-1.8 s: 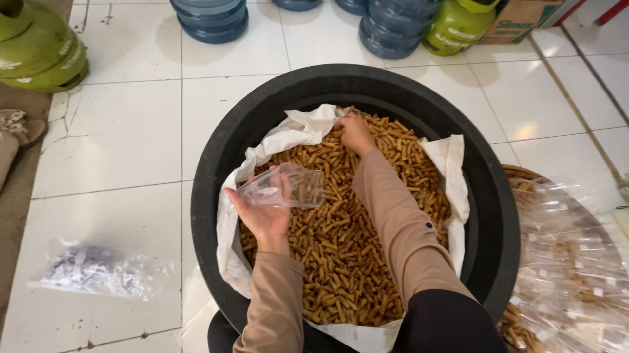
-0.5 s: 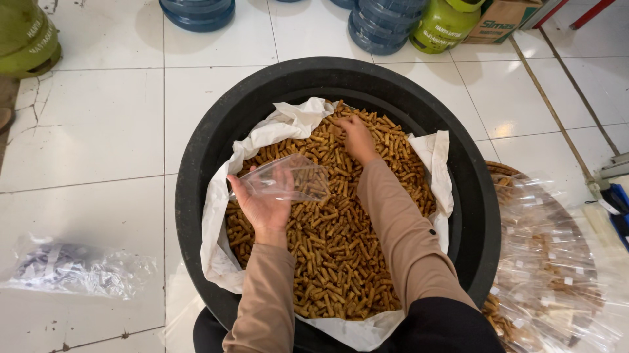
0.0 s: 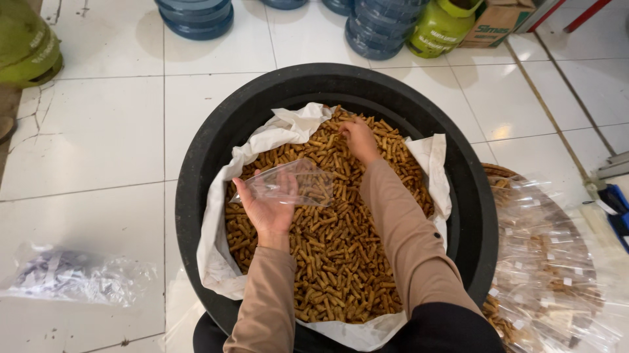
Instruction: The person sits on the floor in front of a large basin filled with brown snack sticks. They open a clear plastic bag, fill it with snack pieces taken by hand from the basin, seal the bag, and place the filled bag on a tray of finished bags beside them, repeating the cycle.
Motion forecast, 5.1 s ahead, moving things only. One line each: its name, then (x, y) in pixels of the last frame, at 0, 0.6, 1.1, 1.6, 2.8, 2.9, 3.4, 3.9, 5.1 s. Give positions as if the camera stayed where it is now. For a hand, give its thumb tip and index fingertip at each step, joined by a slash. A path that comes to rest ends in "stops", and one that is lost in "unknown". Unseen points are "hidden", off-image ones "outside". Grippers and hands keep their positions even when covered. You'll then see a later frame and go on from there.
clear plastic bag: (288, 185) (280, 179) (300, 193) (302, 193) (323, 200) (327, 200) (331, 197) (334, 190) (302, 174)
small orange snack lump: hidden (445, 197) (471, 241) (453, 250) outside outside outside hidden hidden
handful of brown snack sticks: hidden hidden hidden hidden hidden hidden hidden (406, 183) (287, 192)
left hand: (235, 182)/(260, 171) (232, 181)/(251, 167) (259, 183)/(278, 168) (261, 185)/(274, 176) (283, 189)/(293, 184) (286, 186)/(298, 181) (291, 184)/(304, 183) (289, 189)/(305, 185) (259, 188)/(279, 173)
right hand: (340, 124)/(342, 127) (452, 190)/(447, 189) (478, 240)/(473, 234) (439, 250)/(443, 240) (369, 268)/(370, 239) (357, 264)/(364, 236) (382, 305)/(365, 278) (397, 186)/(402, 178) (312, 310)/(298, 272)

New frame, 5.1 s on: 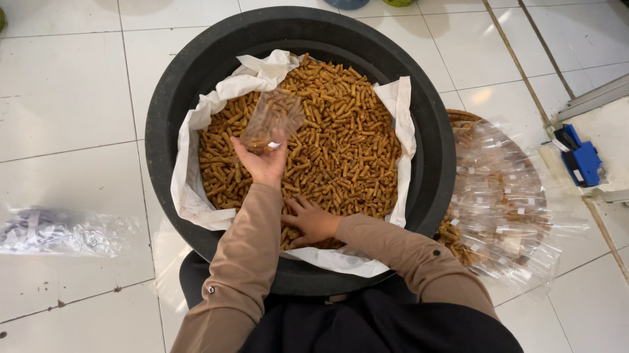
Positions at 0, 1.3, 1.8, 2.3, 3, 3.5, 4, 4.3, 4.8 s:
clear plastic bag: (272, 122) (326, 151) (289, 146) (292, 122) (328, 151) (328, 151) (316, 131) (301, 128) (292, 133)
handful of brown snack sticks: hidden hidden hidden hidden (371, 127) (345, 144) (318, 132) (295, 138) (286, 130)
left hand: (230, 137)/(250, 123) (284, 150)/(306, 150) (255, 135)/(289, 123) (254, 138)/(272, 133) (292, 148)/(298, 154) (291, 148)/(301, 151) (285, 139)/(303, 132) (266, 139)/(285, 129) (267, 125)/(280, 120)
right hand: (291, 249)/(277, 218) (383, 124)/(371, 110) (312, 193)/(329, 165) (327, 209)/(308, 196) (391, 118)/(381, 111) (394, 116)/(379, 115) (415, 114)/(395, 110) (382, 119)/(378, 115) (329, 155)/(327, 141)

